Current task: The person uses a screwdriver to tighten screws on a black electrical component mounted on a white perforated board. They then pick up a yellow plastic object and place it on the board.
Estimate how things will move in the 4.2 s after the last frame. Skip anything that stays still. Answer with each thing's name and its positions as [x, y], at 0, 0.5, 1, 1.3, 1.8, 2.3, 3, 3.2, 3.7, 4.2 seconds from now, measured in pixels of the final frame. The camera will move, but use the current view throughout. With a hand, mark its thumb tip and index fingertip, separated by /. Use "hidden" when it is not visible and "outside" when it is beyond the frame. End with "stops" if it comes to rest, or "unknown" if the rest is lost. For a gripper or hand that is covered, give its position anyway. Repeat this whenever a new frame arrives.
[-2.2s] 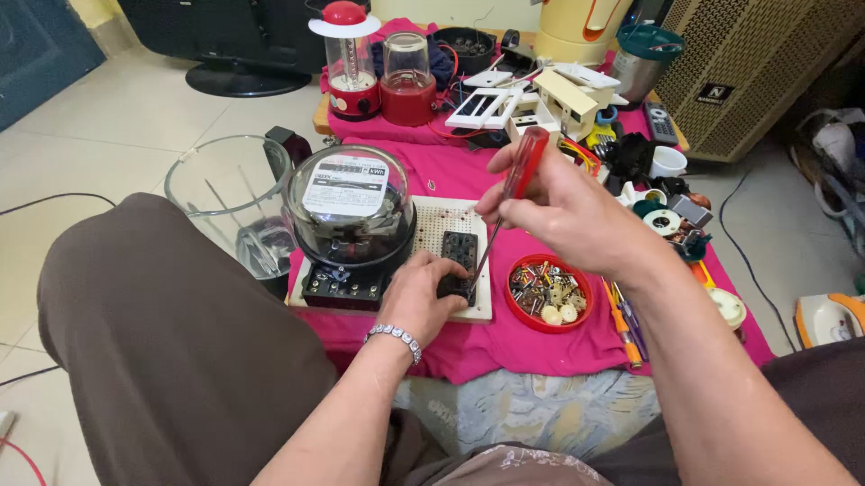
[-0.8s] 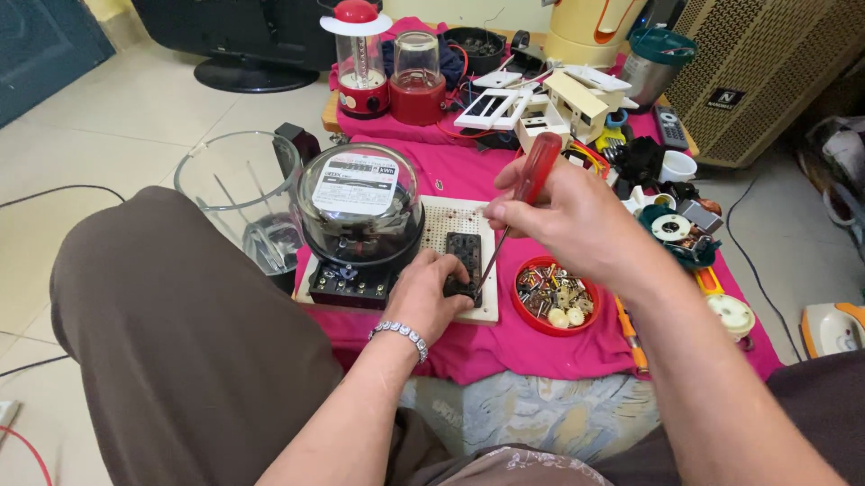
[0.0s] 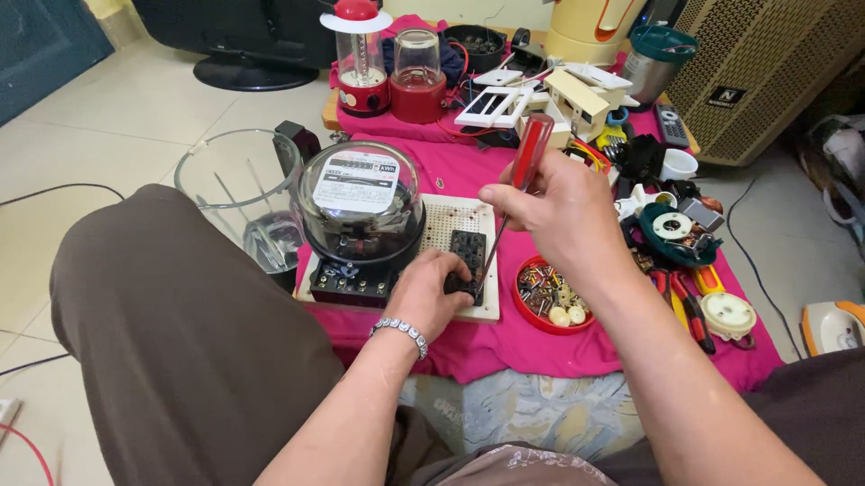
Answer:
red-handled screwdriver: [514, 200] [496, 205] [498, 193] [491, 189] [484, 194] [516, 195] [491, 201] [509, 200] [524, 203] [521, 198]
left hand: [469, 303]/[466, 283] [471, 303]/[468, 282] [478, 284]/[481, 275] [478, 288]/[478, 279] [477, 290]/[472, 286] [477, 309]/[480, 278] stops
right hand: [490, 195]/[502, 184] [485, 214]/[488, 193] [467, 185]/[471, 135] [456, 112]/[454, 121] [452, 158]/[444, 131] [489, 109]/[495, 109] [467, 132]/[472, 156] [495, 112]/[502, 153] [511, 146]/[501, 134] [516, 115]/[518, 121]

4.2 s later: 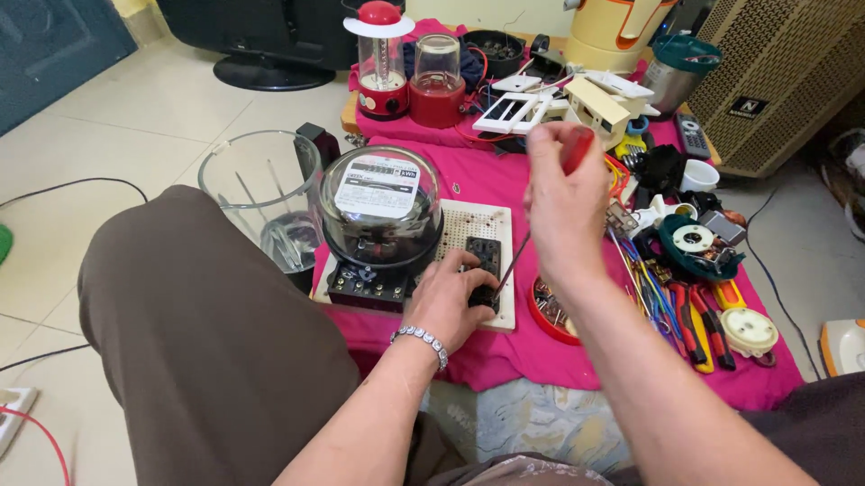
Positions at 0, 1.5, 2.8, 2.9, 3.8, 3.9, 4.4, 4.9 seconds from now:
red-handled screwdriver: [543, 211] [536, 207] [508, 204] [516, 204] [515, 209] [513, 211] [540, 216] [533, 212]
left hand: [490, 317]/[492, 290] [490, 316]/[491, 290] [494, 297]/[490, 294] [494, 298]/[491, 294] [494, 309]/[486, 302] stops
right hand: [542, 128]/[542, 133] [513, 145]/[506, 139] [475, 114]/[462, 154] [500, 106]/[483, 149] [470, 149]/[469, 127] [472, 148]/[464, 114] [540, 111]/[518, 142] [529, 111]/[505, 128]

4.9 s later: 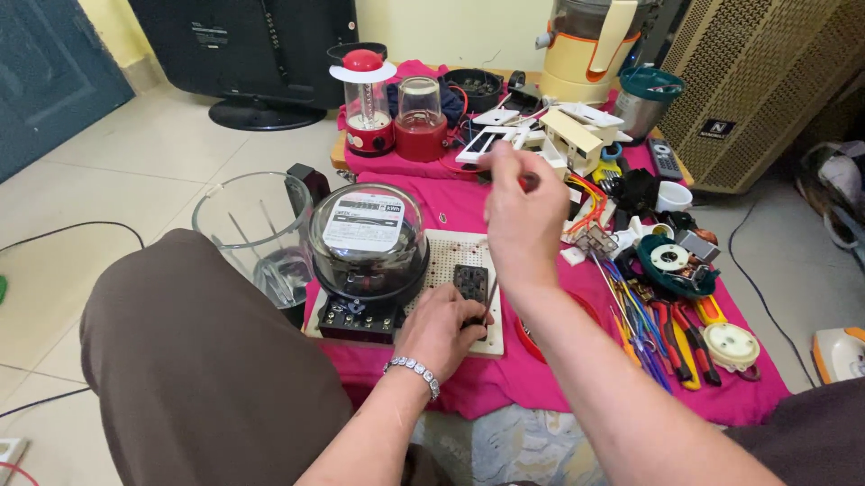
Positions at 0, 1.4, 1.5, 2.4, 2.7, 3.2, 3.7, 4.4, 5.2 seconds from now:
red-handled screwdriver: [511, 240] [496, 245] [489, 248] [494, 241] [490, 243] [483, 253] [494, 248] stops
right hand: [501, 149]/[480, 164] [463, 171]/[457, 180] [452, 197]/[437, 174] [467, 154]/[454, 196] [447, 185]/[453, 146] [445, 184]/[438, 194] [472, 156]/[455, 171] [464, 167]/[451, 170] [457, 189]/[451, 138]

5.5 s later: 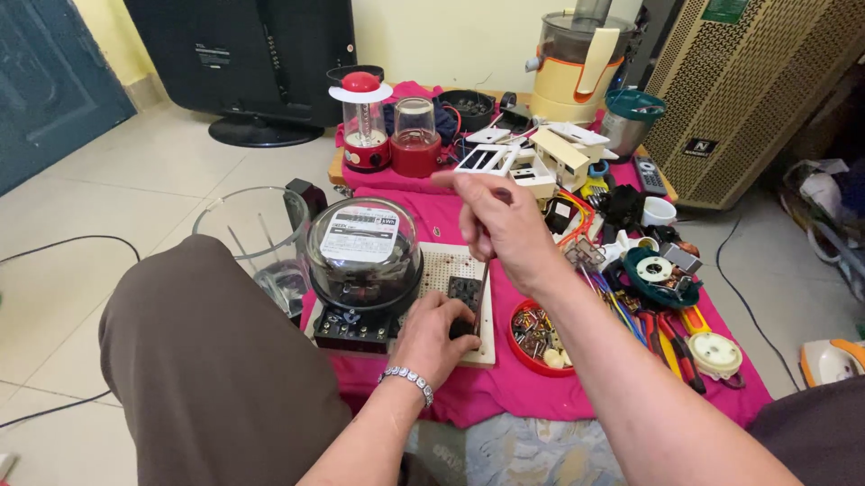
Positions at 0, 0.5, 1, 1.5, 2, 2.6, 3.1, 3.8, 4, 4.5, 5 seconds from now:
left hand: [475, 344]/[468, 326] [474, 348]/[465, 326] [481, 321]/[480, 311] [477, 327]/[479, 316] [477, 326]/[480, 321] [479, 324]/[474, 328] [494, 268]/[493, 271] [500, 269]/[497, 251] [504, 262]/[493, 245] [500, 254]/[494, 252] [536, 253]/[528, 271]
right hand: [460, 173]/[440, 177] [468, 180]/[461, 175] [477, 168]/[469, 164] [467, 184]/[452, 187] [472, 173]/[457, 196] [448, 173]/[436, 195] [446, 198]/[446, 174] [464, 162]/[461, 202] [466, 147]/[449, 158] [449, 138]/[436, 197] [485, 121]/[453, 207]

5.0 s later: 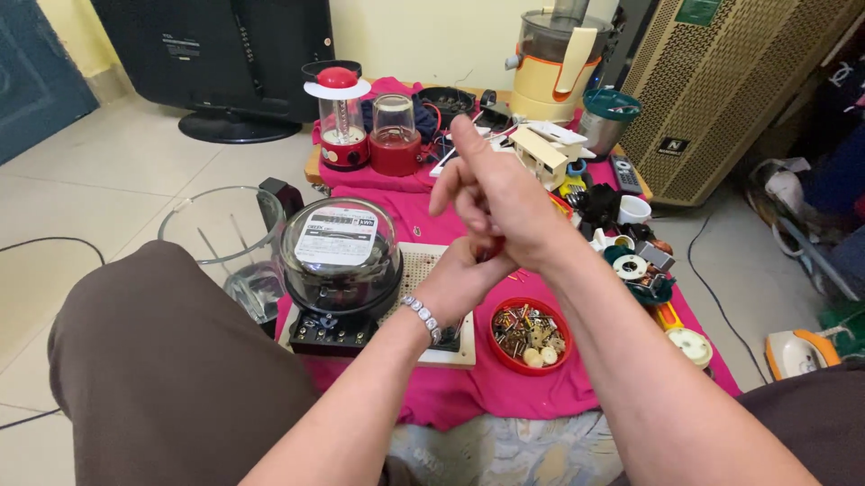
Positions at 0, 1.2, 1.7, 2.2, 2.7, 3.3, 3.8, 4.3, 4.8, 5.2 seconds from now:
red-handled screwdriver: [485, 254] [485, 248] [485, 254] [485, 256] [530, 212] [559, 301] [556, 293] stops
black rectangular electrical socket block: [445, 315] [445, 315] [445, 315] [446, 314] [449, 309] [448, 303] stops
left hand: [520, 253]/[512, 272] [506, 243]/[501, 250] [533, 280]/[514, 252] [423, 332]/[435, 299] [447, 350]/[436, 326] [468, 321]/[425, 288] [473, 314]/[420, 281] [462, 315]/[419, 275] stops
right hand: [467, 120]/[436, 208] [500, 103]/[440, 177] [461, 173]/[470, 146] [472, 249]/[473, 239] [509, 204]/[515, 195] [552, 299]/[556, 288] [471, 283]/[466, 276] [464, 288]/[462, 275] [457, 293]/[457, 280] [463, 286]/[458, 279]

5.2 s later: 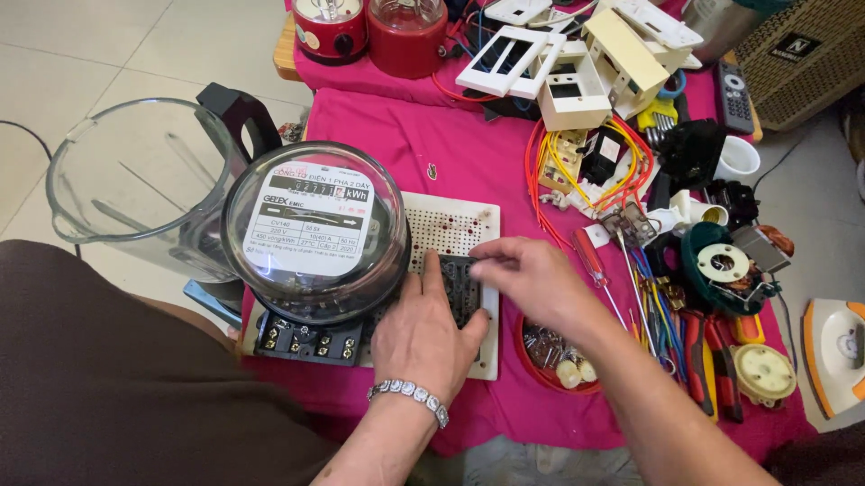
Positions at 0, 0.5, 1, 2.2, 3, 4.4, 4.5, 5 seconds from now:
left hand: [476, 315]/[423, 255] [473, 308]/[422, 253] [473, 310]/[428, 252] [478, 310]/[435, 254] [443, 318]/[426, 270] [433, 335]/[432, 281] [431, 334]/[434, 281] [433, 334]/[441, 277]
right hand: [481, 275]/[475, 258] [512, 259]/[491, 244] [499, 267]/[489, 247] [491, 273]/[489, 254] [495, 269]/[489, 254] [491, 267]/[482, 259] [492, 267]/[483, 259] [500, 267]/[491, 263]

